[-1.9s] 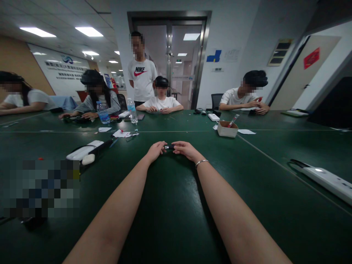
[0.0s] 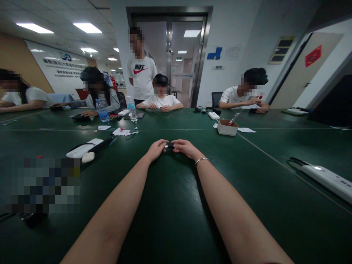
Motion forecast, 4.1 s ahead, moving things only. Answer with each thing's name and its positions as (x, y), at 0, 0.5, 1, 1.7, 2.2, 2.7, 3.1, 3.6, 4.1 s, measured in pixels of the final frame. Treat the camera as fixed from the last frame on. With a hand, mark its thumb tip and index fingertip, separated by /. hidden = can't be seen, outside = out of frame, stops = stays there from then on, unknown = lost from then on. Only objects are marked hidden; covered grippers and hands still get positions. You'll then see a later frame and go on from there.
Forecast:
left hand: (167, 144)/(168, 142) (167, 143)/(169, 142) (168, 143)/(169, 142) (167, 142)/(166, 148) (168, 142)/(167, 151) (167, 142)/(167, 148) stops

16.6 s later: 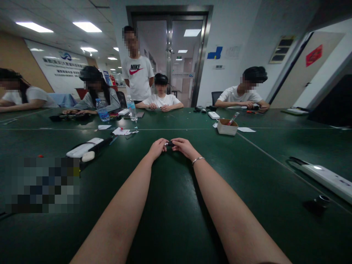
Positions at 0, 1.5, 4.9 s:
small black device with silver tip: (169, 144) (170, 144) (180, 144)
right hand: (172, 142)/(172, 141) (172, 143)/(171, 141) (177, 149)/(175, 144)

